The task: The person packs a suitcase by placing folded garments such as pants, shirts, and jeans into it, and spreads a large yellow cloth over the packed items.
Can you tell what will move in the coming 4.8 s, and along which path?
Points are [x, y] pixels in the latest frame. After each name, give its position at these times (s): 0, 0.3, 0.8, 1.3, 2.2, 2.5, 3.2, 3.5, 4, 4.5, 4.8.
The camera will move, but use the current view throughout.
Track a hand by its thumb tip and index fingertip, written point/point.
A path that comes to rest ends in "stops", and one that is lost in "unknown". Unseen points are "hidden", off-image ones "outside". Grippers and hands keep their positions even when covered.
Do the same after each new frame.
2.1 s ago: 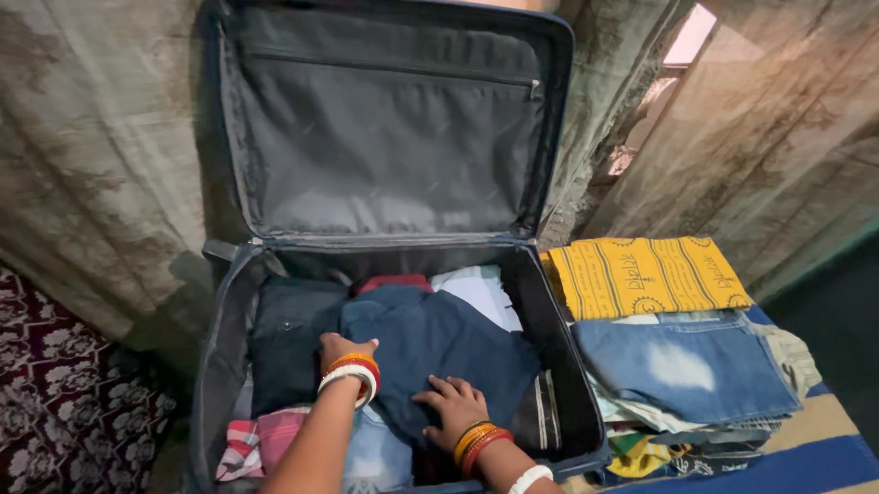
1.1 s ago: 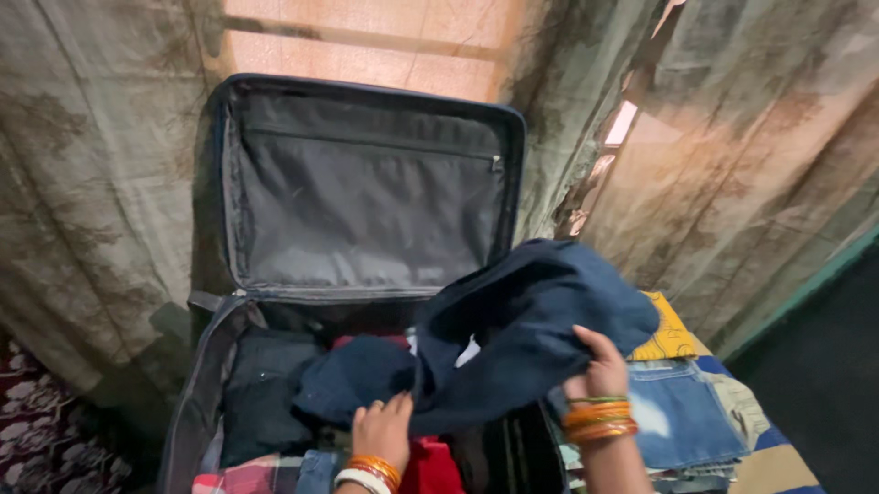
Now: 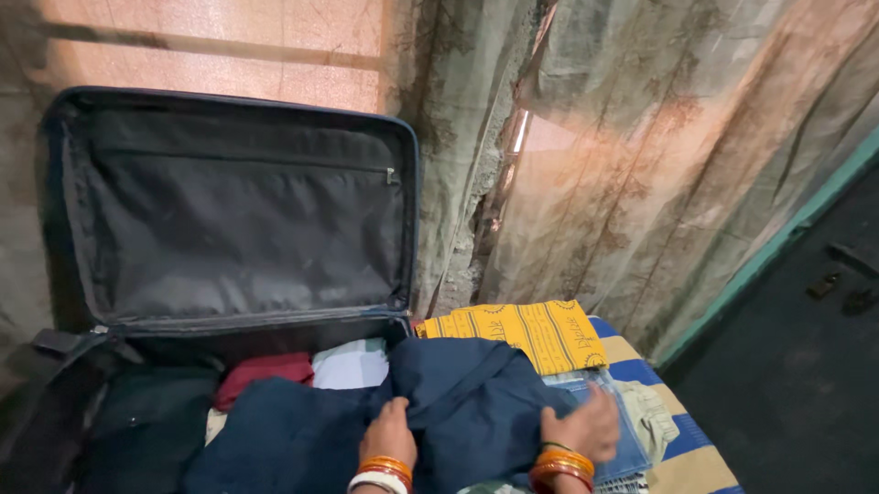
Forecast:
navy blue pants: [412, 419] [403, 419] [405, 428] [420, 426] [424, 429] [427, 434] [433, 437] [481, 419] [509, 394] [513, 394] [554, 346]
left hand: [399, 424]/[403, 399] [396, 394]/[405, 367] [325, 434]/[348, 405] [320, 467]/[307, 446] [226, 488]/[218, 436] [243, 481]/[186, 447] [231, 463]/[227, 470] [314, 419]/[311, 394] [380, 406]/[376, 418] [456, 382]/[445, 378] [537, 366]/[509, 336]
right hand: [542, 412]/[588, 393] [511, 386]/[511, 335] [543, 395]/[525, 380] [391, 475]/[374, 420] outside/[361, 458] outside/[328, 471] outside/[329, 461] [307, 466]/[329, 423] [528, 407]/[543, 412] [468, 439]/[493, 400] [603, 351]/[609, 346]

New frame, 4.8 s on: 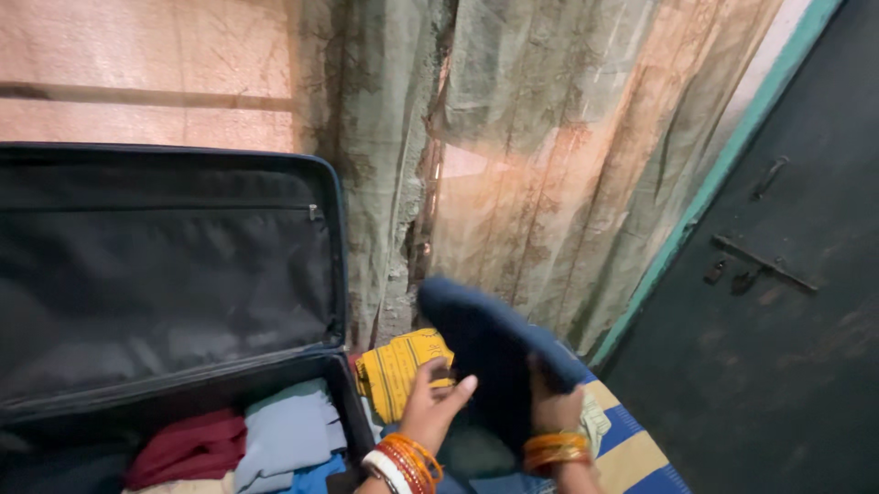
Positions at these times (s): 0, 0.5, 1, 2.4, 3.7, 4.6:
navy blue pants: [497, 364] [521, 376] [508, 423] [573, 388] stops
maroon folded garment: [190, 449] [190, 449] [190, 449] [190, 449] [191, 441] outside
left hand: [473, 386]/[445, 361] [516, 435]/[495, 415] [455, 429]/[432, 404] outside outside outside
right hand: [533, 361]/[538, 356] [556, 311]/[579, 305] [484, 429]/[498, 387] outside [209, 453]/[203, 436] outside

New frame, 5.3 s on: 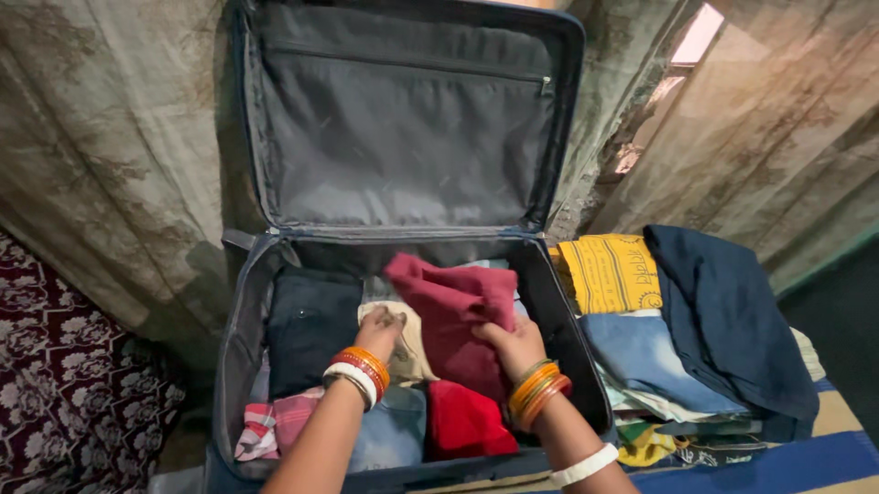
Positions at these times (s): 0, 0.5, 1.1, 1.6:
maroon folded garment: [460, 318] [409, 368] [453, 353] [456, 353]
left hand: [400, 313]/[398, 306] [386, 356]/[386, 358] [395, 366]/[372, 363] [411, 371]/[414, 349]
right hand: [477, 330]/[470, 315] [446, 380]/[447, 337] [506, 355]/[527, 352] [462, 364]/[453, 307]

